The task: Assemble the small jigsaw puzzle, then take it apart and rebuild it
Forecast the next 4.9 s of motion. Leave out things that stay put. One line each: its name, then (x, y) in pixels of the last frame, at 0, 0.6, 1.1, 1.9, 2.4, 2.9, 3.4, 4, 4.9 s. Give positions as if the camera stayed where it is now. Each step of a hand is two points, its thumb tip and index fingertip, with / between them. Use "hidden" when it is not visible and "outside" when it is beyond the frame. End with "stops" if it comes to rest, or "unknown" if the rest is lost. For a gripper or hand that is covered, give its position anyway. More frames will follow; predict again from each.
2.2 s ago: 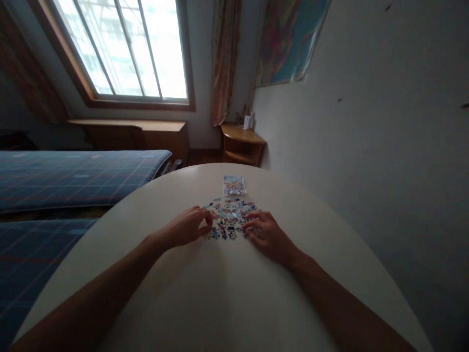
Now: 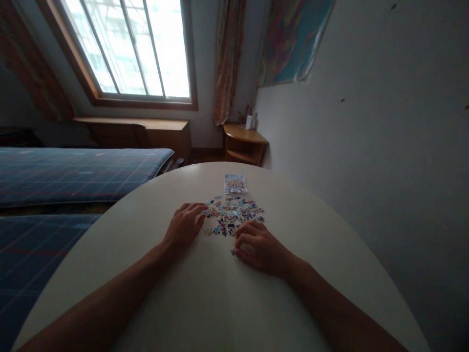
light blue jigsaw piece: hidden hidden hidden (228, 227) (234, 230) (234, 236) stops
left hand: (203, 215)/(208, 209) (203, 215)/(206, 211) (203, 216)/(205, 212) (228, 232)/(225, 225) (232, 235)/(228, 229) (229, 233)/(228, 233) (229, 235)/(233, 232) (230, 235)/(231, 232) (226, 237)/(229, 236)
right hand: (236, 251)/(238, 251) (236, 253)/(238, 251) (235, 251)/(238, 249) (237, 240)/(231, 228) (236, 237)/(238, 228) (234, 244)/(240, 238) (234, 245)/(240, 240) (237, 237)/(234, 230) (237, 239)/(234, 234)

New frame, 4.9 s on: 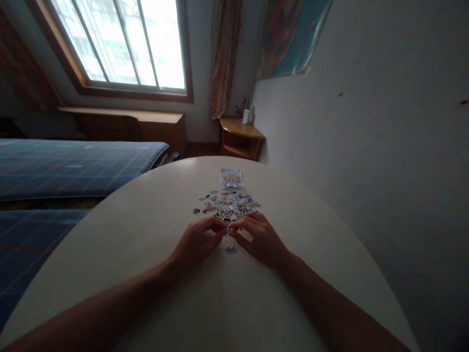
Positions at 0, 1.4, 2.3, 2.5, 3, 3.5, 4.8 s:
light blue jigsaw piece: (228, 230) (229, 234) (228, 235) (227, 237) (226, 239) (224, 239) (224, 243)
left hand: (221, 231)/(225, 230) (226, 229)/(227, 234) (222, 232)/(224, 232) (221, 234)/(224, 234) (221, 235)/(223, 239) (209, 214)/(210, 213) (185, 208)/(188, 208)
right hand: (232, 234)/(229, 228) (228, 241)/(234, 233) (231, 240)/(231, 233) (232, 243)/(231, 236) (233, 253)/(232, 253) (237, 235)/(233, 236) (231, 257)/(225, 251)

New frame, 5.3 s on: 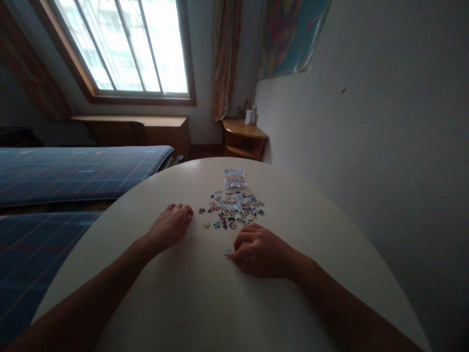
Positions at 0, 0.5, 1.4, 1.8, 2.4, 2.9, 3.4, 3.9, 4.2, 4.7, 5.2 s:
blue-green jigsaw piece: (207, 225) (207, 225) (226, 243) (227, 245) (231, 245) (229, 244) stops
left hand: (188, 217)/(191, 216) (204, 220)/(207, 221) (224, 240)/(226, 243) (223, 239)/(226, 242) (228, 240)/(229, 242) (227, 237)/(229, 239) (226, 241)/(229, 241) (226, 242)/(227, 244) (225, 242)/(228, 243) (222, 245)/(222, 246) (221, 244)/(222, 244)
right hand: (235, 261)/(232, 262) (235, 264)/(233, 265) (235, 275)/(231, 259) stops

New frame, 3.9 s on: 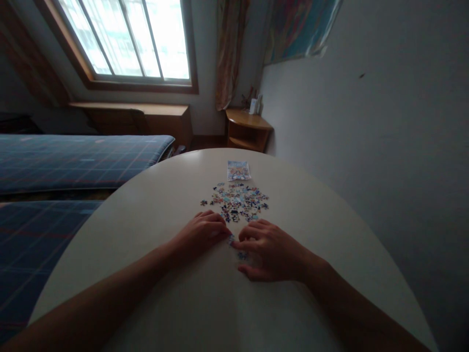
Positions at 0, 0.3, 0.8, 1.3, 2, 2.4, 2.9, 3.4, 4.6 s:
left hand: (229, 235)/(230, 237) (228, 235)/(230, 236) (224, 238)/(225, 238) (224, 236)/(225, 237) (216, 218)/(222, 209) (215, 215)/(219, 208) (214, 214)/(217, 207) (212, 212)/(215, 205) (218, 216)/(226, 206)
right hand: (240, 269)/(234, 251) (240, 269)/(234, 250) (240, 268)/(234, 251) (241, 268)/(233, 246) (245, 233)/(237, 228) (251, 223)/(244, 221) (261, 207)/(256, 198) (274, 204)/(266, 196) (251, 206)/(246, 202)

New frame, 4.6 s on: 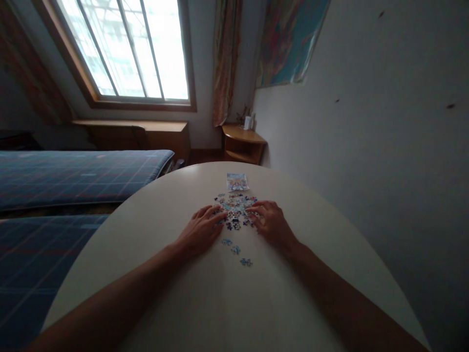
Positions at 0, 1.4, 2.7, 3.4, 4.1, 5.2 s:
turquoise edge jigsaw piece: hidden (228, 206) (232, 242) (235, 241) stops
left hand: (221, 225)/(228, 215) (229, 236)/(231, 215) (224, 235)/(225, 236) (229, 237)/(231, 234) (228, 240)/(233, 241) (229, 241)/(231, 242)
right hand: (251, 214)/(246, 211) (228, 208)/(227, 210) (240, 256)/(233, 247) (244, 253)/(235, 245) (245, 256)/(236, 246) (243, 245)/(241, 248)

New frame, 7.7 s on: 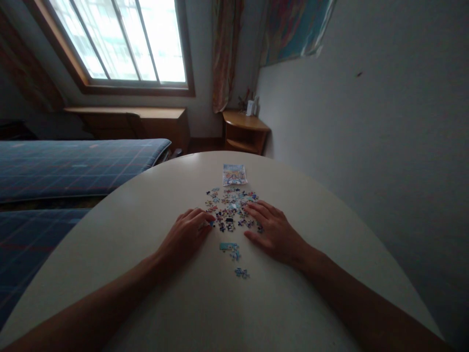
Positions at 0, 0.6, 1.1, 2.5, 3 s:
left hand: (208, 225)/(213, 222) (207, 224)/(212, 221) (214, 233)/(224, 227) (219, 240)/(230, 227) (221, 242)/(232, 226)
right hand: (247, 232)/(243, 210) (250, 226)/(248, 209) (251, 226)/(244, 220) (247, 240)/(237, 216) (242, 239)/(229, 215)

